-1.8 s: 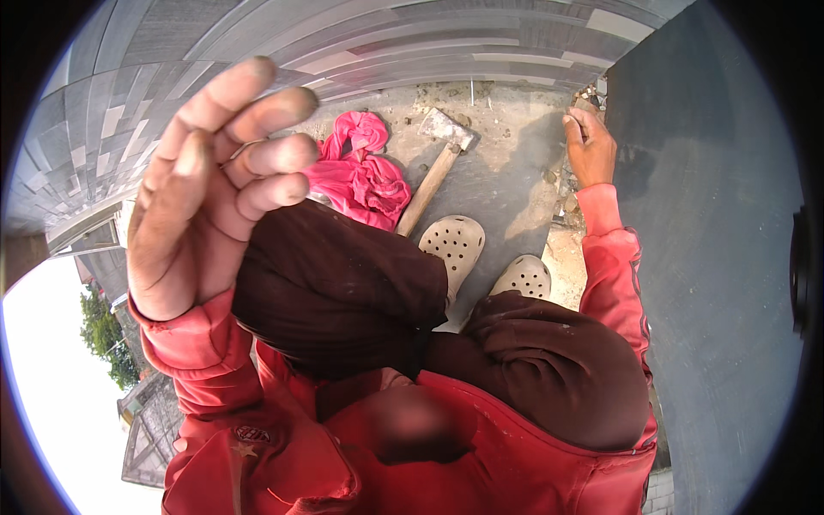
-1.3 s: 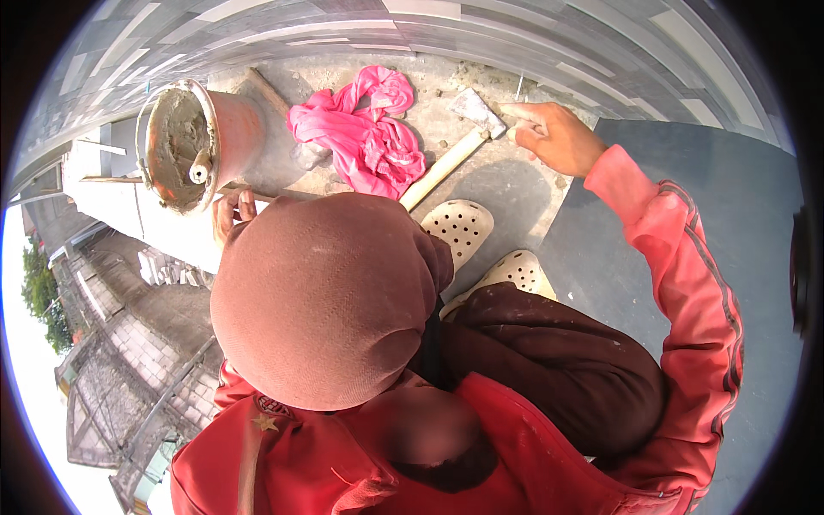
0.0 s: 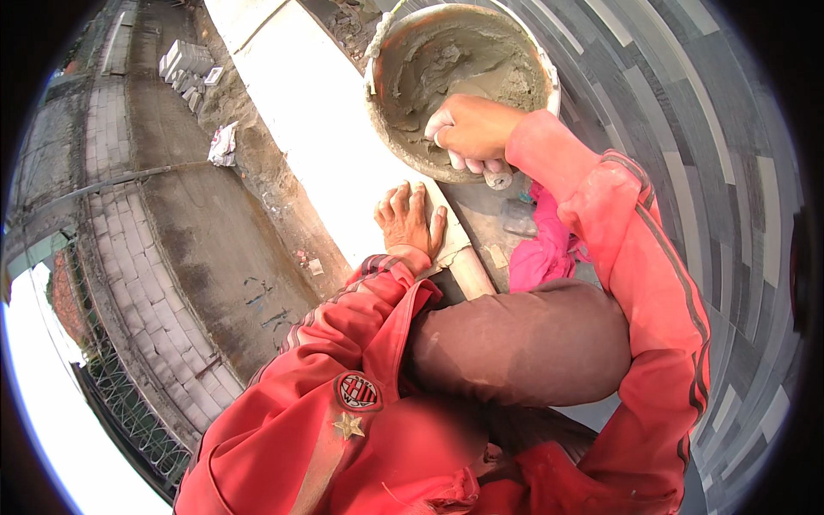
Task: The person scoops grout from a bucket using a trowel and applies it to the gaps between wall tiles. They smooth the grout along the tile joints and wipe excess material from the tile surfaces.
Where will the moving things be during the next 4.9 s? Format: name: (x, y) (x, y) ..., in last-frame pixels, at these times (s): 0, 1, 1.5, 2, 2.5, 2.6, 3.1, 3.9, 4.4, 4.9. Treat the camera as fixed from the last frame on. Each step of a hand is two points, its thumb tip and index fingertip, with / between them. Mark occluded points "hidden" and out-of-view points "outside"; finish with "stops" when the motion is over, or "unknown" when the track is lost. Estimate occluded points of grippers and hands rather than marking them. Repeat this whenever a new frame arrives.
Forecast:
pointed steel trowel with wooden handle: (461, 139) (485, 99) (473, 105) (473, 135) (460, 136) (475, 136) (640, 368) (607, 361) (606, 365) (608, 371)
left hand: (440, 211)/(419, 185) (440, 214)/(419, 188) (438, 213)/(417, 188) (439, 213)/(418, 187) (436, 212)/(415, 186) (436, 209)/(415, 184) (428, 217)/(409, 198) (699, 362)/(707, 325) (592, 389)/(596, 368) (587, 386)/(592, 366)
right hand: (445, 140)/(436, 144) (515, 105)/(518, 75) (527, 108)/(524, 75) (533, 134)/(532, 113) (544, 161)/(540, 156) (567, 181)/(554, 172) (628, 416)/(635, 395) (578, 391)/(588, 386) (582, 393)/(594, 388) (585, 403)/(599, 396)

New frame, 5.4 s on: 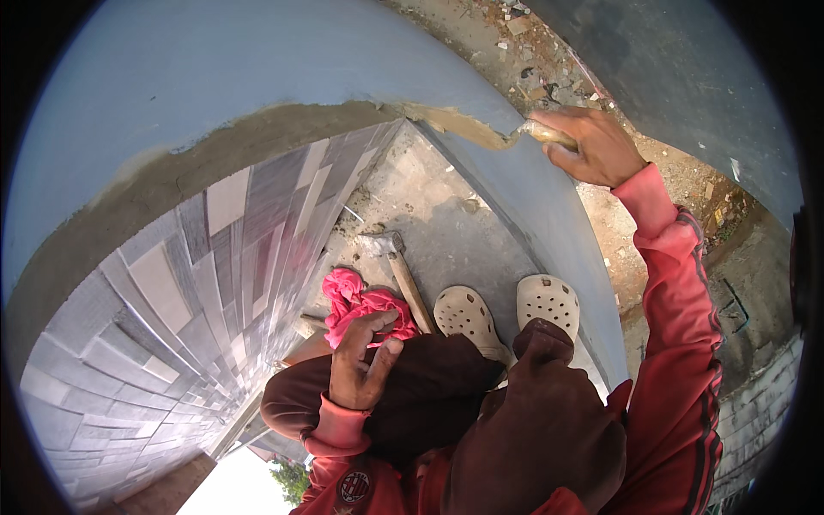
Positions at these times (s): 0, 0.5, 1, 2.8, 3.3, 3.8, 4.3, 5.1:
pointed steel trowel with wooden handle: (476, 129) (486, 132) (468, 120) (474, 125) (491, 130) (457, 111) (477, 104) (460, 121)
right hand: (559, 149)/(541, 116) (579, 145)/(553, 110) (551, 137)/(532, 106) (547, 144)/(532, 112) (580, 142)/(559, 110) (537, 136)/(521, 118) (558, 147)/(536, 127) (551, 147)/(530, 116)

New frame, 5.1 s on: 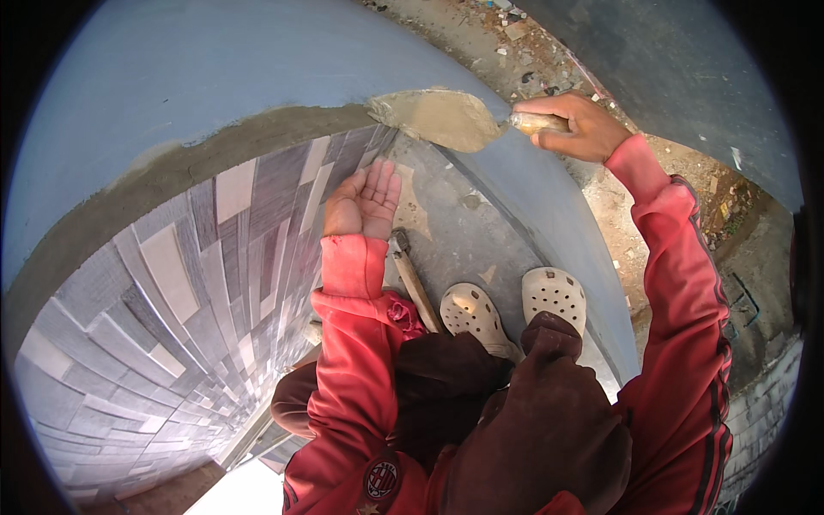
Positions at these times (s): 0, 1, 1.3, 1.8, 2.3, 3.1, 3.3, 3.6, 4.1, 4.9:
pointed steel trowel with wooden handle: (456, 120) (473, 138) (467, 120) (455, 124) (468, 108) (363, 170) (319, 170) (344, 156) (334, 137) (322, 145)
left hand: (357, 173)/(371, 164) (357, 172)/(372, 165) (358, 172)/(373, 165) (359, 171)/(374, 163) (366, 174)/(379, 166) (415, 227)/(431, 230) (376, 230)/(393, 234) (386, 214)/(394, 220) (371, 195)/(378, 206) (363, 207)/(373, 208)
right hand: (545, 139)/(524, 111) (556, 151)/(537, 119) (542, 141)/(527, 113) (539, 144)/(519, 110) (555, 146)/(539, 115) (469, 155)/(437, 123) (443, 135)/(401, 110) (439, 135)/(395, 115) (434, 130)/(396, 110) (433, 128)/(393, 113)

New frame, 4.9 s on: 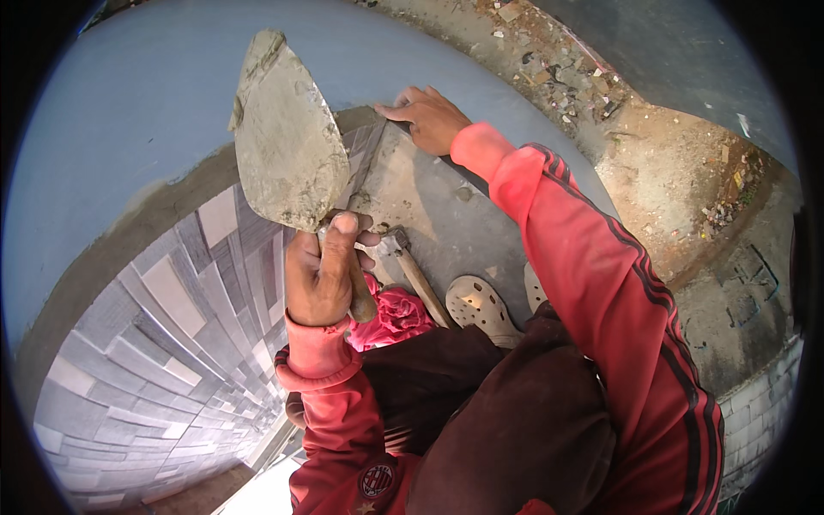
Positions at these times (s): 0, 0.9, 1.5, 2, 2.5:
pointed steel trowel with wooden handle: (299, 161) (292, 160) (283, 164) (286, 158) (279, 166)
right hand: (420, 123)/(379, 113) (417, 138)/(368, 118) (404, 136)/(354, 115) (411, 130)/(367, 108) (413, 137)/(371, 115)

